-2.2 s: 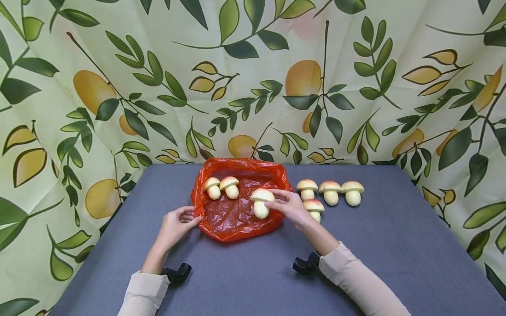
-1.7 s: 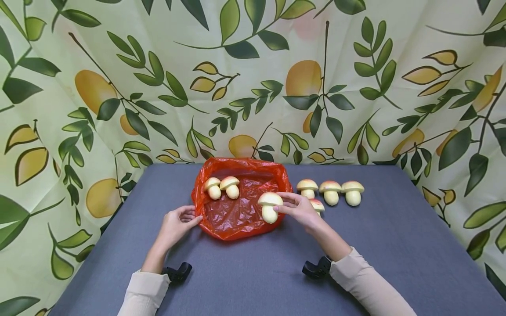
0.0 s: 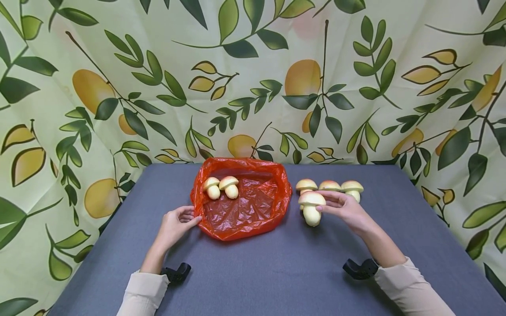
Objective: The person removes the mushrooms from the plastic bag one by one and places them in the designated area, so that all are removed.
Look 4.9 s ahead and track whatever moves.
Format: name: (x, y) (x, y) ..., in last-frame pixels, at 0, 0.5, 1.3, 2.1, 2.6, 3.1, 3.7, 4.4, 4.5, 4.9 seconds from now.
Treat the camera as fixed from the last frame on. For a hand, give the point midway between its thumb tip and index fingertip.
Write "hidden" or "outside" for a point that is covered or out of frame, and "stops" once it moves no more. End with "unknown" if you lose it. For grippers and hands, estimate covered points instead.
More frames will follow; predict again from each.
cream mushroom with reddish cap: (311, 205) (322, 203) (333, 203) (337, 208) (336, 211) stops
right hand: (320, 201) (331, 199) (343, 200) (346, 205) (345, 208) (343, 209) (342, 208) (351, 205) (352, 203) (350, 199)

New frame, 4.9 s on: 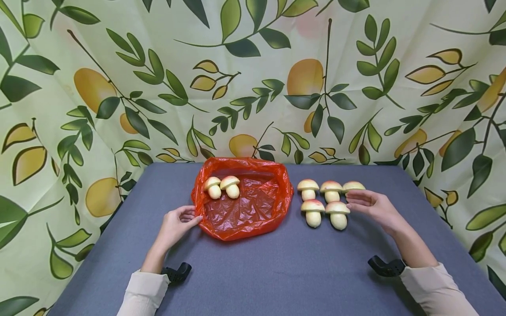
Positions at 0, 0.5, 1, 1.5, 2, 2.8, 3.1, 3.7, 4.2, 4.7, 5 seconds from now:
right hand: (352, 200) (338, 198) (328, 197) (314, 198) (297, 198) (279, 197) (272, 198) (258, 204) (250, 202) (243, 195) (241, 191)

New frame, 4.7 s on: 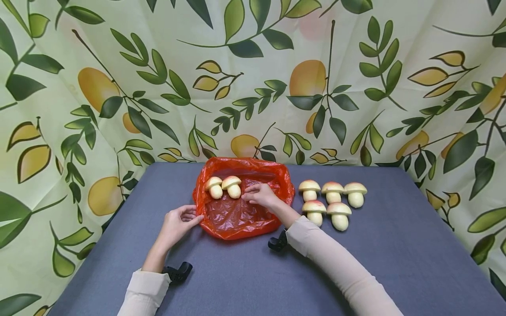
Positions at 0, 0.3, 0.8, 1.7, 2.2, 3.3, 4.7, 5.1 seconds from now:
cream mushroom with reddish cap: (232, 186) (232, 186) (232, 186) (232, 185) (233, 185) (233, 187) (243, 194) (249, 197)
right hand: (245, 195) (243, 192) (240, 188) (236, 191) (237, 192) (238, 194) (249, 201) (255, 205)

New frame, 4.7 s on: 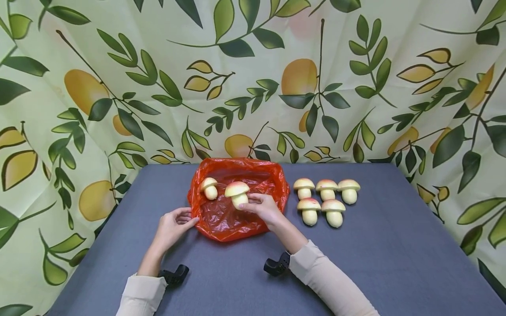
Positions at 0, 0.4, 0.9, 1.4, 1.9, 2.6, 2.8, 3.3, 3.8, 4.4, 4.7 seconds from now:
cream mushroom with reddish cap: (238, 194) (243, 197) (257, 198) (277, 198) (299, 200) (335, 200) (344, 199) (351, 200) (357, 203) (358, 208) (359, 209)
right hand: (243, 201) (250, 205) (265, 207) (284, 207) (307, 209) (345, 210) (352, 210) (361, 211) (367, 213) (368, 218) (369, 219)

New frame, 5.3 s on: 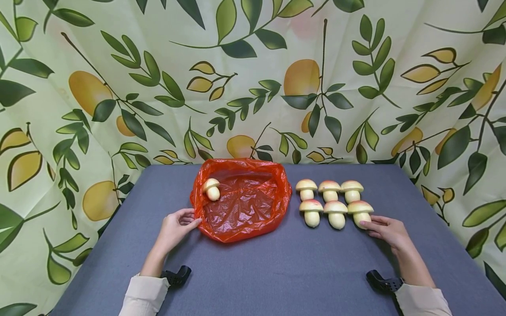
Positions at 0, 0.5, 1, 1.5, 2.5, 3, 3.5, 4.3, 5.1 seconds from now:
right hand: (370, 222) (371, 222) (376, 220) (374, 212) (329, 207) (308, 207) (288, 208) (263, 206) (243, 206)

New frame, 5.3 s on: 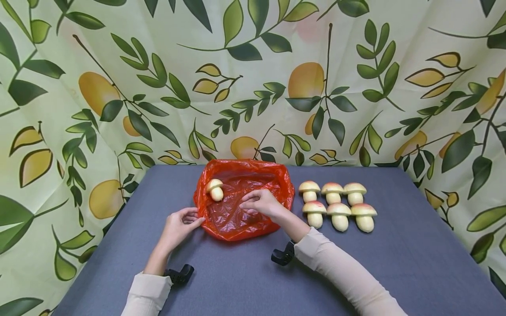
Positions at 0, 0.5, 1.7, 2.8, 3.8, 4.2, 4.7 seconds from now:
left hand: (203, 216) (202, 217) (194, 224) stops
right hand: (243, 205) (233, 200) (225, 192) (217, 199) (219, 201) (220, 200) (223, 203)

